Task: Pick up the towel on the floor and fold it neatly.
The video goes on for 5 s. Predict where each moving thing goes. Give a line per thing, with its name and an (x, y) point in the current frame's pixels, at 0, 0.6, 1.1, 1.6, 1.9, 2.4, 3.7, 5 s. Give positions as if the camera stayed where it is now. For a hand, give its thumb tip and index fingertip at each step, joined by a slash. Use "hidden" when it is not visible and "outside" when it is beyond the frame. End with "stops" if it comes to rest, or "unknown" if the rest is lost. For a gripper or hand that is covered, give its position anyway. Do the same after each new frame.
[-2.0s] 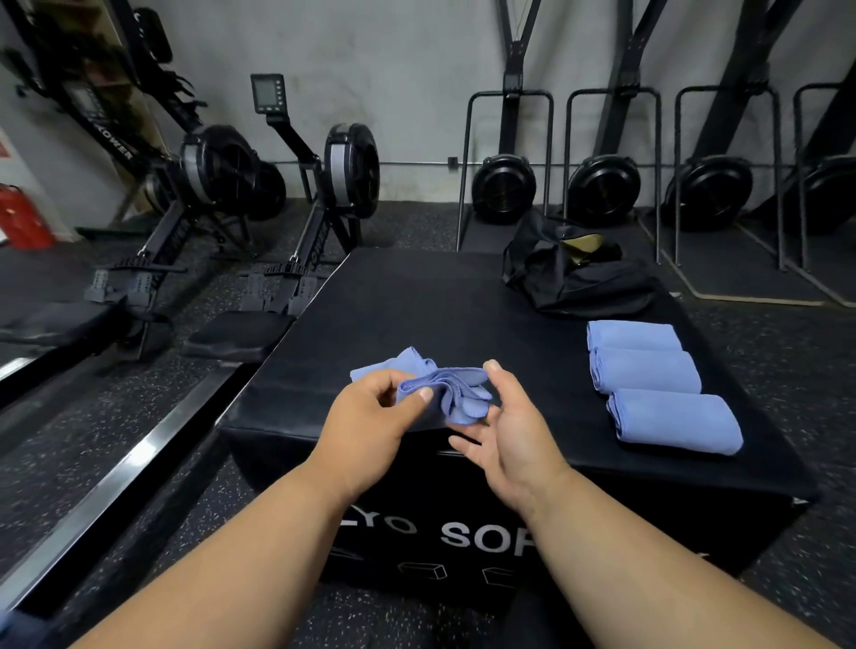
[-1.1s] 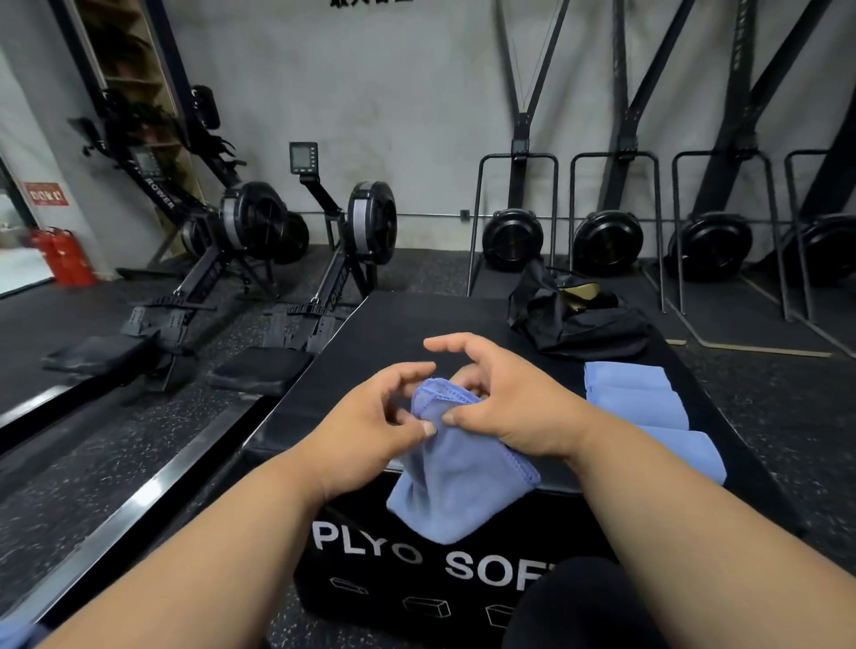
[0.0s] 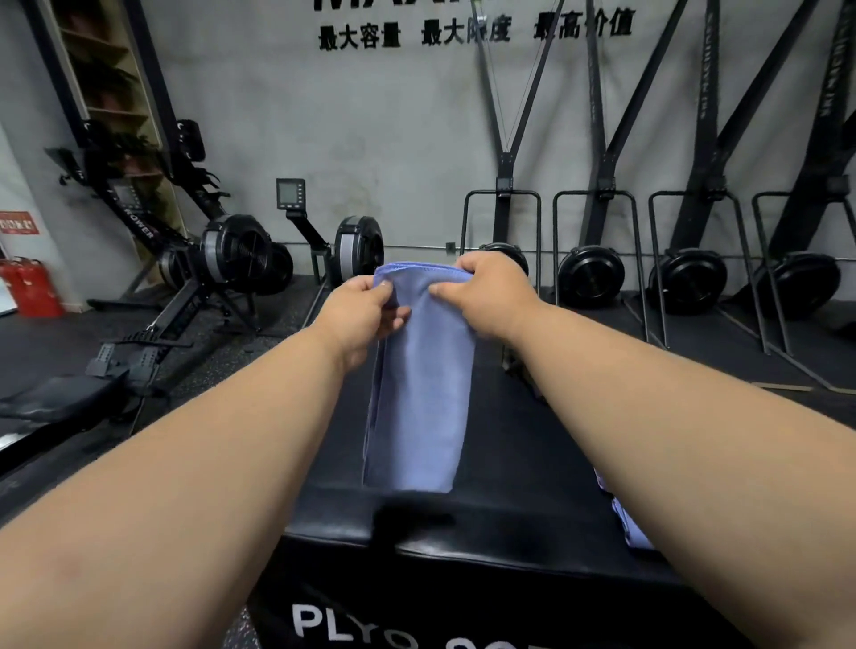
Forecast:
blue towel: (420, 381) (422, 490) (418, 486) stops
left hand: (391, 284)/(400, 290) (377, 548)/(373, 555) (378, 508)/(379, 525) (376, 505)/(371, 516) (379, 511)/(365, 496) (385, 507)/(383, 490) (386, 527)/(385, 489) (387, 519)/(388, 466)
right hand: (435, 289)/(459, 296) (430, 565)/(439, 557) (446, 502)/(456, 516) (443, 492)/(450, 500) (455, 516)/(455, 474) (464, 526)/(449, 488) (458, 526)/(458, 475) (442, 525)/(436, 471)

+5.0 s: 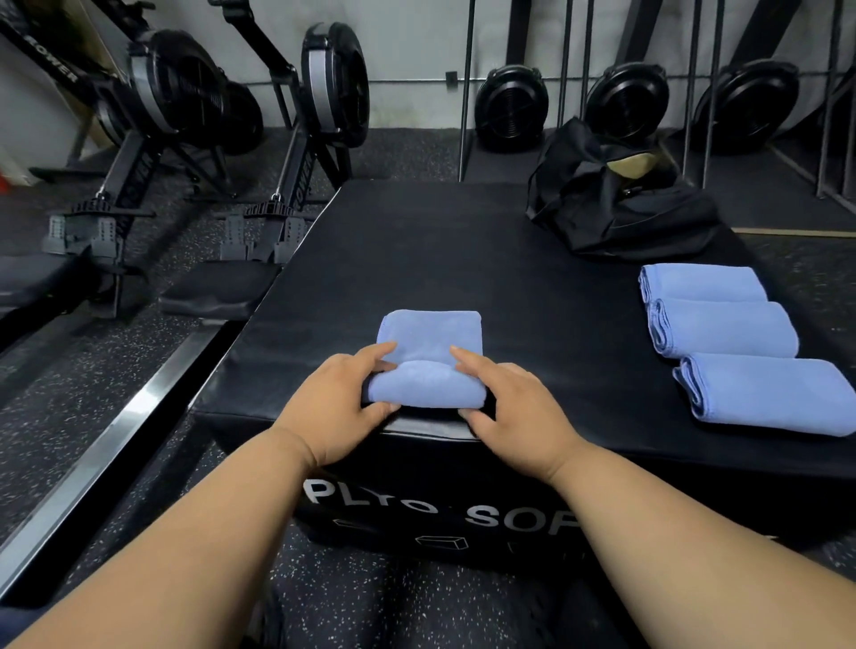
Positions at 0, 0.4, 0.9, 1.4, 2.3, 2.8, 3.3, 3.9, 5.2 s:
blue towel: (428, 364) (425, 383) (432, 373) (516, 388) (756, 279) (738, 281) (827, 275) hidden hidden
left hand: (394, 401)/(390, 340) (393, 373)/(378, 341) (398, 348)/(387, 333) (471, 356)/(445, 335) (718, 252)/(648, 245) (702, 258)/(634, 269) (604, 279)/(568, 281) (7, 600)/(5, 605) outside
right hand: (463, 406)/(453, 344) (469, 376)/(470, 352) (468, 352)/(480, 325) (552, 364)/(563, 332) (794, 250)/(806, 240) (782, 258)/(782, 266) (712, 264)/(712, 270) (155, 524)/(167, 546) outside

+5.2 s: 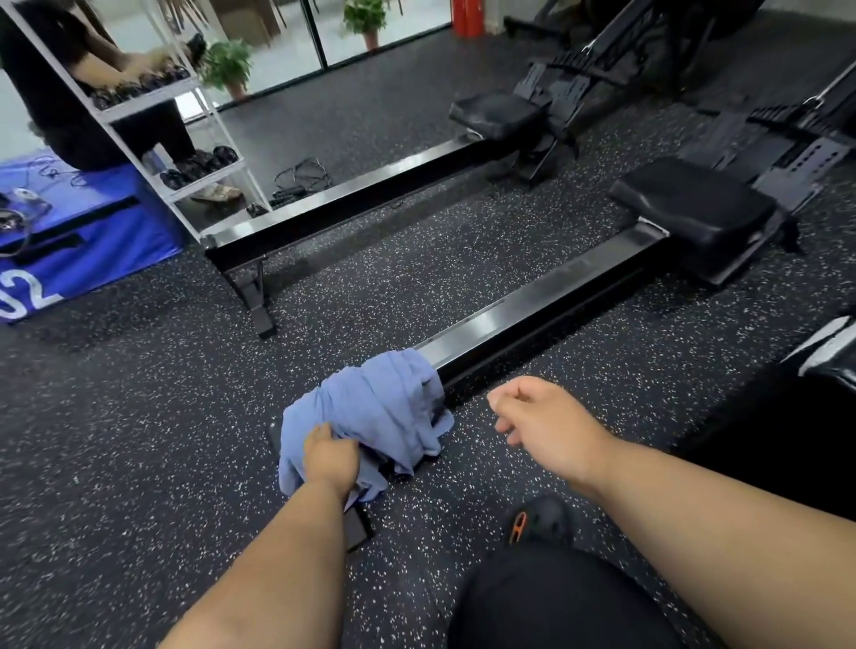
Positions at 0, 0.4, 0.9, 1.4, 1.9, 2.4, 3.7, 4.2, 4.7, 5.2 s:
blue towel with Yoga Fitness logo: (374, 408) (368, 447) (382, 525) (389, 454) (393, 440) (394, 437) hidden hidden hidden hidden
pile of blue towels: (364, 426) (311, 629) hidden outside hidden hidden hidden hidden hidden hidden
left hand: (345, 444)/(347, 444) (334, 436)/(348, 418) (333, 432)/(334, 421) (320, 420)/(331, 429) (378, 422)/(365, 421) (379, 414)/(379, 415) unknown
right hand: (499, 396)/(490, 406) (544, 397)/(530, 398) (636, 507)/(615, 500) (573, 443)/(559, 435) (541, 415)/(530, 409) (538, 420)/(528, 417) outside unknown

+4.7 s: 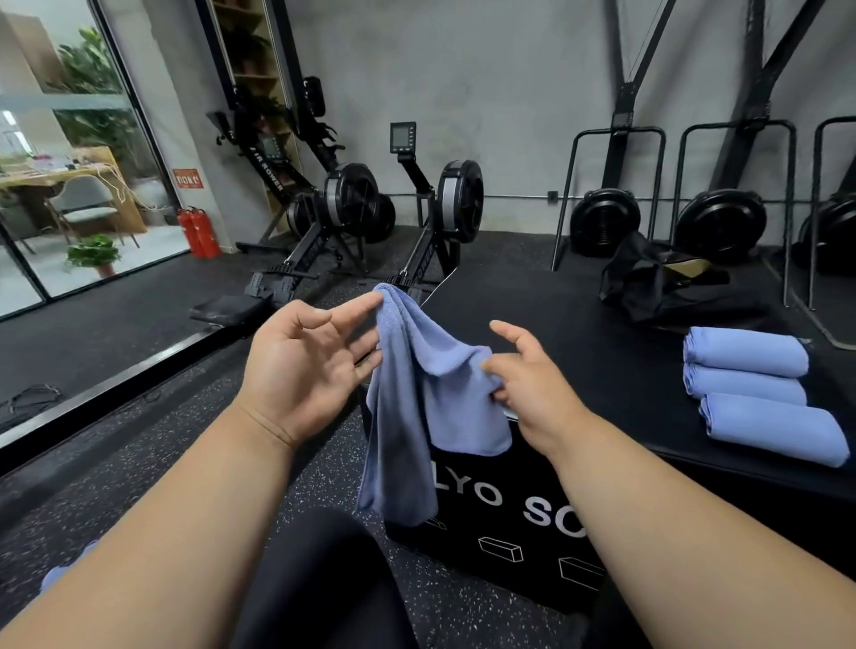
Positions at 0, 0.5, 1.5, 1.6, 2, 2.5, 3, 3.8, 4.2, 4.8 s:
blue towel with Yoga Fitness logo: (425, 395) (452, 415) (431, 413) (438, 414) (429, 398) (454, 422) (496, 427) (449, 418) (449, 421) (430, 421)
left hand: (331, 317)/(390, 299) (387, 375)/(396, 350) (404, 332)/(410, 312) (407, 327)/(408, 301) (400, 332)/(394, 305) (375, 337)/(385, 322) (390, 384)/(405, 366) (440, 365)/(425, 335) (407, 320)/(402, 305) (402, 315)/(404, 293)
right hand: (486, 370)/(487, 327) (534, 336)/(537, 300) (473, 402)/(478, 387) (475, 399)/(475, 407) (476, 395)/(482, 361) (500, 344)/(518, 293) (520, 348)/(526, 295) (512, 311)/(496, 298) (485, 398)/(495, 388) (466, 406)/(442, 422)

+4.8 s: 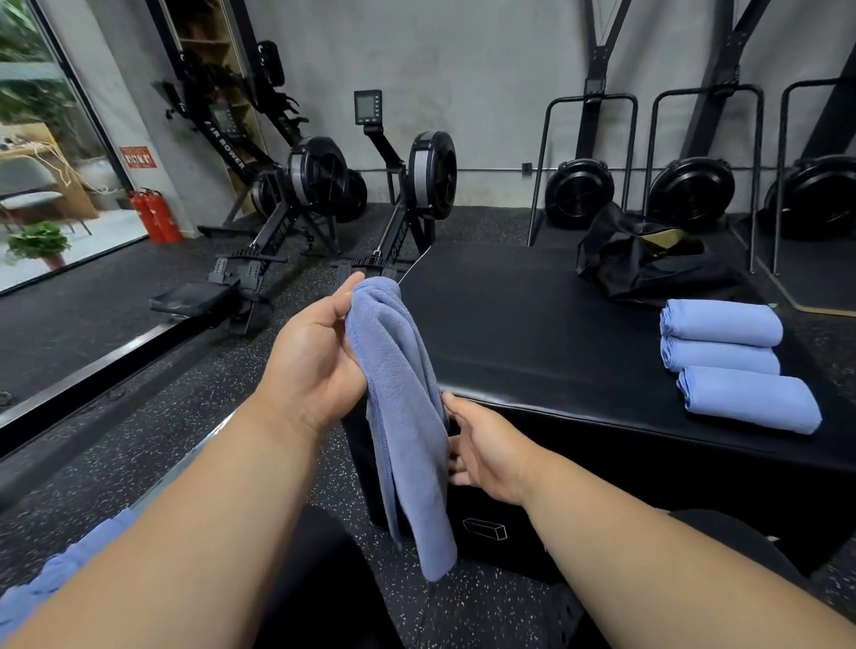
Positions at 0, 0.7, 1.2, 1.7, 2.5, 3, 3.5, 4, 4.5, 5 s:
blue towel with Yoga Fitness logo: (404, 415) (403, 394) (413, 413) (433, 424) (433, 436) (440, 417) (437, 447) (460, 413) (457, 426) (470, 402)
left hand: (366, 303)/(368, 277) (354, 328)/(354, 313) (346, 327)/(352, 325) (332, 376)/(339, 362) (347, 379)/(333, 370) (320, 351)/(333, 342) (342, 384)/(354, 350) (347, 368)/(337, 337) (343, 334)/(329, 307) (394, 306)/(384, 274)
right hand: (442, 395)/(417, 413) (500, 336)/(511, 313) (466, 334)/(477, 334) (494, 337)/(501, 294) (506, 341)/(513, 300) (538, 333)/(559, 302) (528, 344)/(528, 310) (570, 323)/(573, 310) (581, 319)/(596, 285) (595, 288)/(605, 259)

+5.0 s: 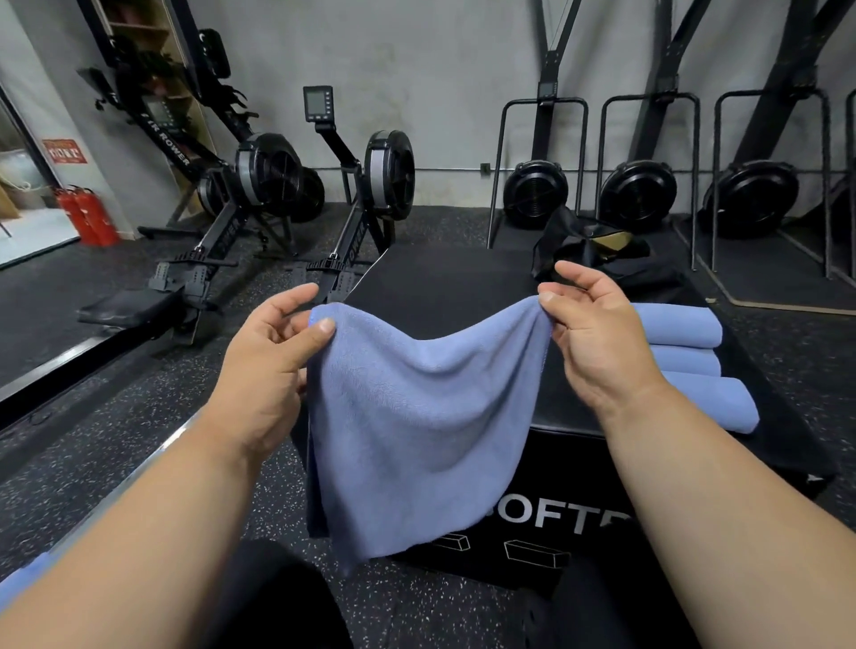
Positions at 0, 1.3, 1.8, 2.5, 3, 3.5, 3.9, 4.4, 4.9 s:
blue towel with Yoga Fitness logo: (417, 428) (432, 354) (436, 343) (428, 344) (429, 343) (428, 344) (429, 343) (425, 338) (414, 334)
left hand: (331, 327)/(319, 291) (371, 394)/(340, 385) (361, 367)/(347, 350) (366, 368)/(354, 359) (362, 375)/(351, 360) (359, 377)/(344, 359) (367, 400)/(367, 372) (359, 388)/(367, 372) (323, 234)/(310, 207)
right hand: (544, 301)/(554, 271) (508, 382)/(511, 361) (521, 377)/(518, 349) (496, 362)/(496, 341) (498, 371)/(498, 350) (501, 374)/(499, 352) (486, 387)/(484, 360) (496, 370)/(484, 355) (536, 263)/(516, 233)

